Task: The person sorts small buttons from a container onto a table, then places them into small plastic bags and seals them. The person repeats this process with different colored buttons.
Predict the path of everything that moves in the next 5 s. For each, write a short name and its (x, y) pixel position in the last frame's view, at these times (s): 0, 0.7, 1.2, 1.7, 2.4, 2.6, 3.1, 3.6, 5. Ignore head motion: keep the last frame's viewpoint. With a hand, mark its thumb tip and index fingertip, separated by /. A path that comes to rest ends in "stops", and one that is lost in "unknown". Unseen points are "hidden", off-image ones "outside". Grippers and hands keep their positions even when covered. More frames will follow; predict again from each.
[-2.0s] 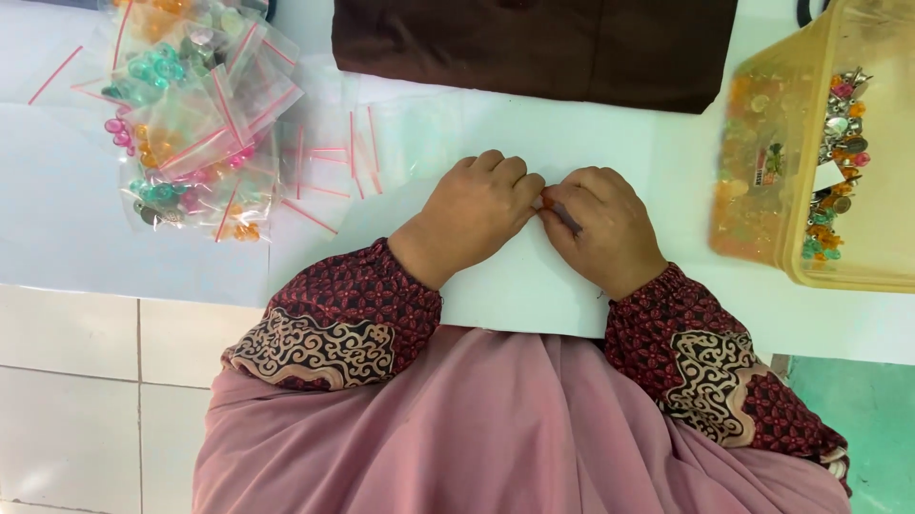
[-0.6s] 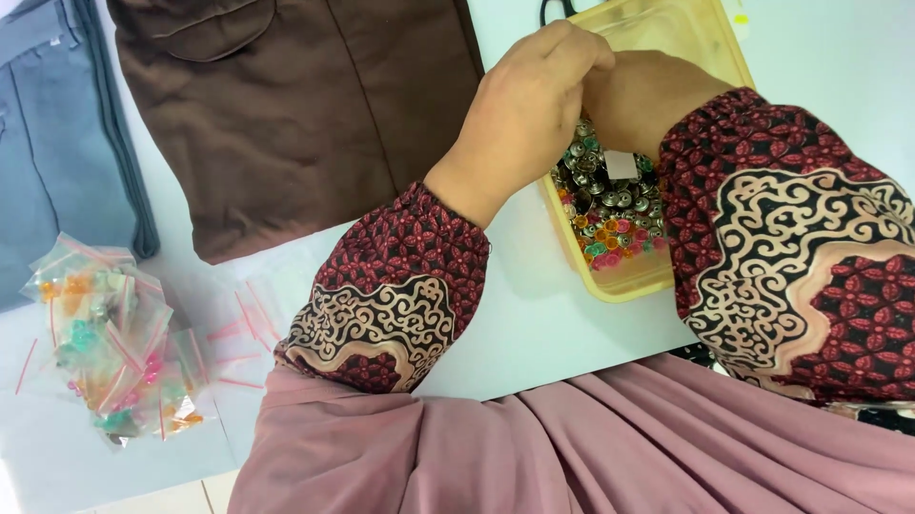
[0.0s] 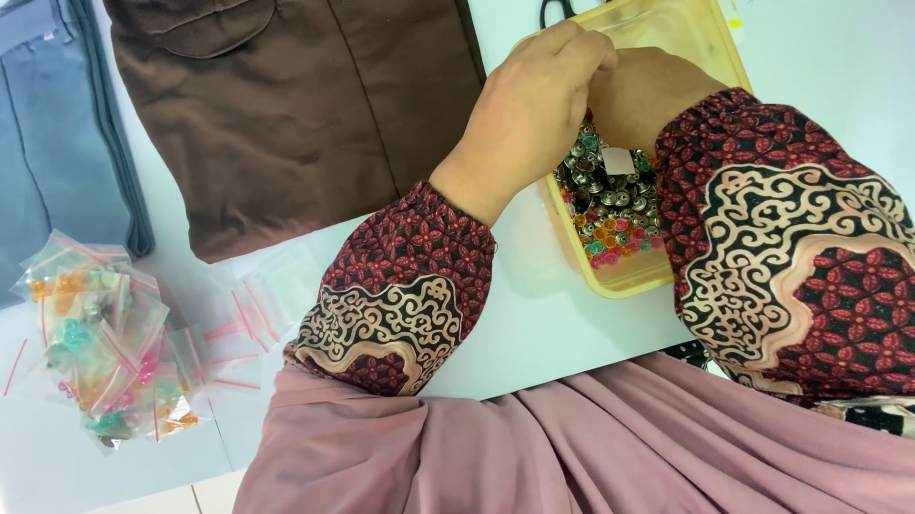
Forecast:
orange button: hidden (592, 68) (591, 65) (592, 65) (610, 132) (588, 267) (352, 279) hidden (393, 271)
orange button: hidden hidden hidden hidden hidden hidden (395, 269) hidden (416, 277)
left hand: (570, 74)/(606, 68) (570, 91)/(602, 45) (579, 76)/(596, 55) (580, 76)/(596, 64) (607, 149)/(616, 134) (583, 277)/(589, 276) (350, 287)/(335, 285) (391, 285)/(377, 271) (592, 212)/(608, 213)
right hand: (613, 107)/(618, 117) (604, 75)/(605, 58) (607, 99)/(592, 71) (590, 119)/(605, 128) (627, 122)/(637, 120) (614, 233)/(614, 230) (390, 275)/(383, 274) (404, 279)/(389, 275) (632, 219)/(643, 234)

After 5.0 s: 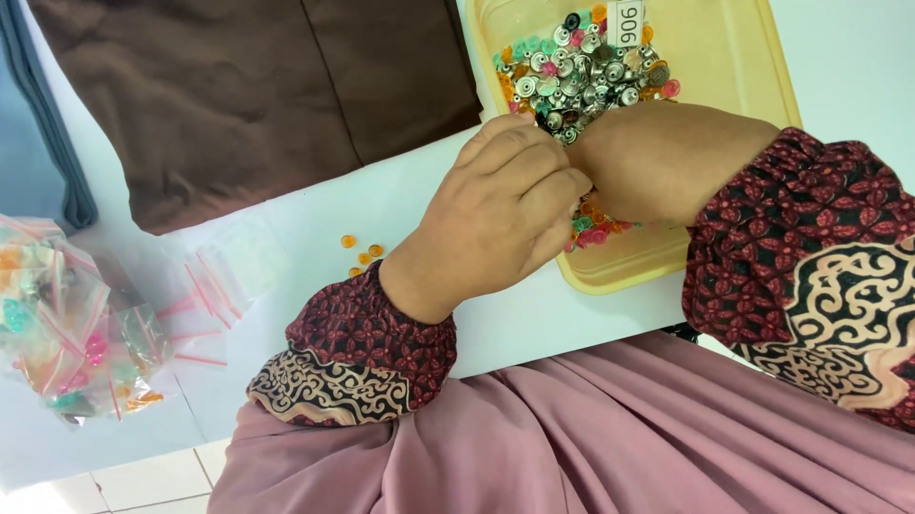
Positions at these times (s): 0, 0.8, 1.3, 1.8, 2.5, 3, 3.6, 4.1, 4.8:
orange button: hidden hidden hidden hidden hidden hidden (218, 291) (335, 236) hidden
orange button: hidden hidden hidden hidden hidden hidden (417, 347) (383, 209) (377, 228)
left hand: (564, 184)/(583, 185) (568, 188)/(582, 187) (566, 166)/(574, 147) (574, 148)/(575, 146) (571, 147)/(574, 144) (547, 142)/(566, 146) (192, 311)/(188, 314) (321, 254)/(313, 244) (313, 249)/(323, 243)
right hand: (618, 186)/(630, 204) (620, 179)/(631, 200) (592, 147)/(579, 142) (595, 146)/(600, 151) (614, 188)/(643, 201) (594, 171)/(597, 132) (396, 365)/(371, 362) (366, 216)/(356, 210) (368, 226)/(349, 226)

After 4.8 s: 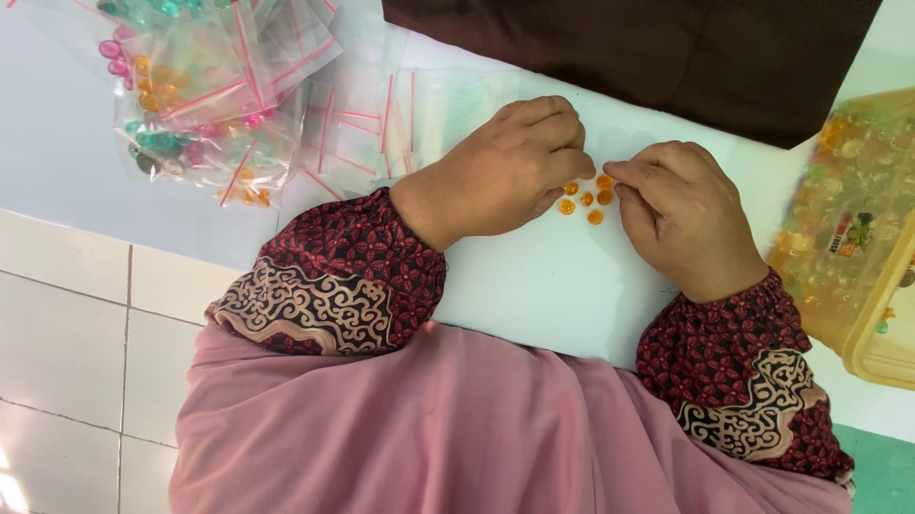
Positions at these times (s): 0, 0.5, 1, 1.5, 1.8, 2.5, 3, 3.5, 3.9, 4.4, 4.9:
small clear zip bag: hidden hidden (432, 144) (592, 56) (654, 41) (664, 108) (641, 90) (631, 65) (655, 66) (676, 54) (681, 54)
left hand: (566, 167)/(588, 170) (407, 210)/(435, 184) (431, 231)/(418, 190) (585, 132)/(593, 80) (625, 80)/(641, 73) (615, 138)/(621, 143) (599, 96)/(605, 86) (623, 143)/(632, 135) (626, 158)/(629, 136) (619, 128)/(629, 120) (624, 141)/(626, 119)
right hand: (626, 180)/(610, 167) (500, 185)/(494, 160) (464, 175)/(460, 159) (621, 141)/(617, 128) (650, 148)/(658, 110) (707, 109)/(720, 42) (688, 107)/(685, 97) (650, 130)/(640, 121) (647, 133)/(639, 141) (645, 134)/(636, 133) (642, 139)/(639, 129)

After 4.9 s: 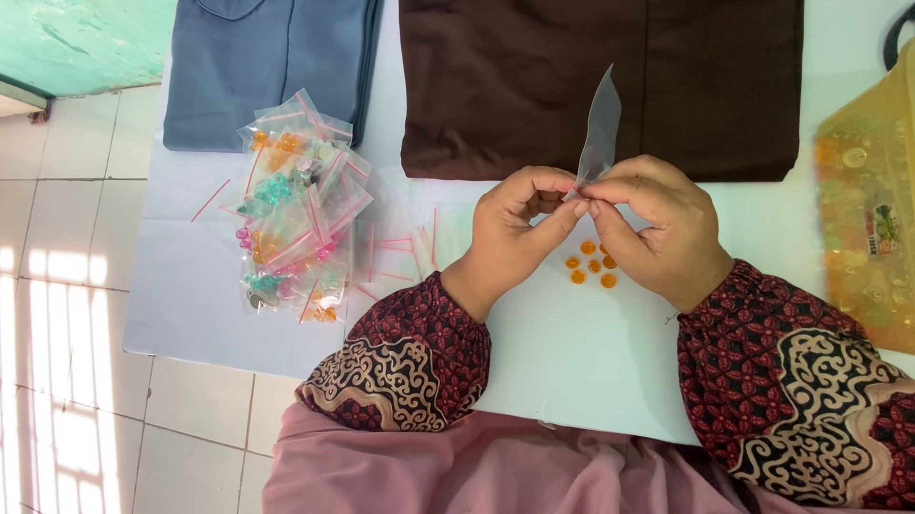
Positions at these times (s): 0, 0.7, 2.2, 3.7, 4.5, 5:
small clear zip bag: (599, 134) (599, 139) (580, 176) (549, 172) (580, 217) (586, 216)
orange button: (609, 261) (609, 261) (609, 261) hidden (585, 210) (581, 212)
left hand: (584, 204)/(579, 188) (595, 214)/(586, 195) (570, 208)/(567, 223) (582, 198)/(545, 137) (609, 251)/(598, 176) (610, 229)/(594, 174)
right hand: (593, 198)/(585, 191) (597, 196)/(591, 197) (620, 182)/(624, 193) (607, 253)/(600, 248) (609, 210)/(615, 181) (636, 193)/(639, 182)

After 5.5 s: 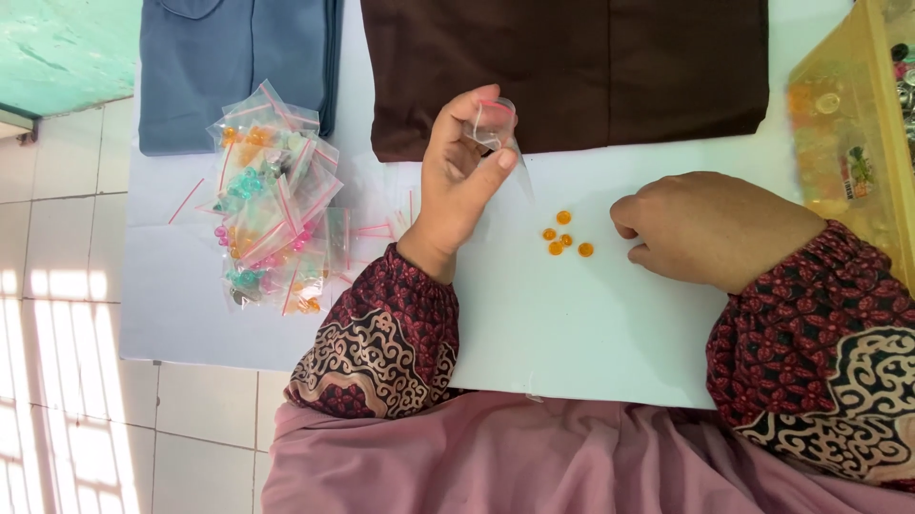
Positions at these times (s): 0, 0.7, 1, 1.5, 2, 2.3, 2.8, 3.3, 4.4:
small clear zip bag: (499, 140) (562, 185) (563, 180) (496, 134) (563, 193) (522, 153) (523, 154) (566, 203) (508, 145)
orange button: (586, 248) (586, 248) (586, 248) (586, 248) (596, 197) hidden hidden hidden hidden
orange button: (563, 217) (563, 217) (563, 217) (563, 217) (563, 217) (563, 217) (573, 208) (587, 195) hidden
left hand: (511, 149)/(493, 94) (579, 206)/(568, 143) (573, 197)/(564, 142) (517, 148)/(500, 120) (579, 208)/(564, 151) (543, 176)/(523, 129) (543, 172)/(521, 130) (583, 213)/(575, 163) (541, 159)/(506, 110)
right hand: (639, 252)/(656, 252) (560, 211)/(582, 187) (567, 194)/(568, 204) (576, 263)/(589, 244) (593, 203)/(596, 189) (601, 192)/(598, 174) (574, 217)/(556, 223) (589, 202)/(593, 205) (569, 231)/(555, 221)

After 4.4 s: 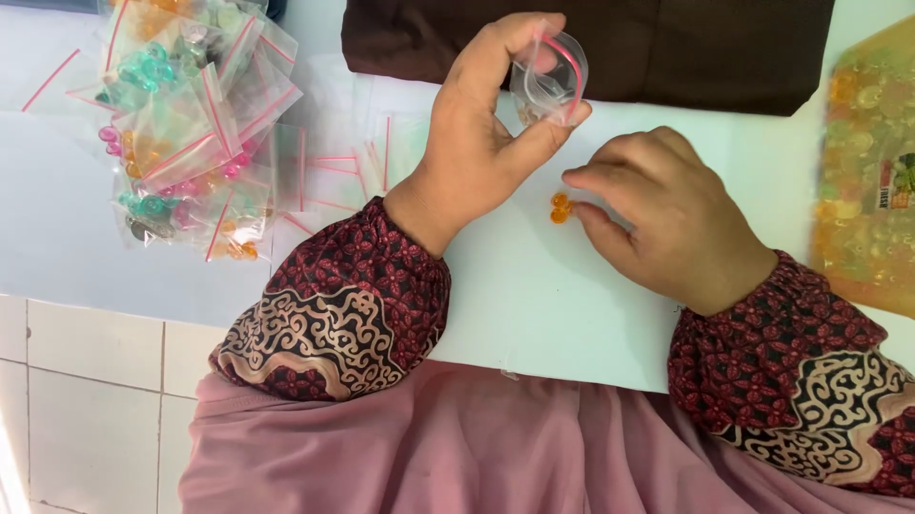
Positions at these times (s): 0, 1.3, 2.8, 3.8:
small clear zip bag: (548, 80) (514, 70) (498, 94) (584, 193)
left hand: (584, 107)/(558, 29) (522, 50)/outside (492, 89)/(559, 13) (612, 228)/(633, 176)
right hand: (585, 200)/(573, 186) (571, 207)/(544, 201) (574, 220)/(555, 224) (635, 198)/(631, 166)

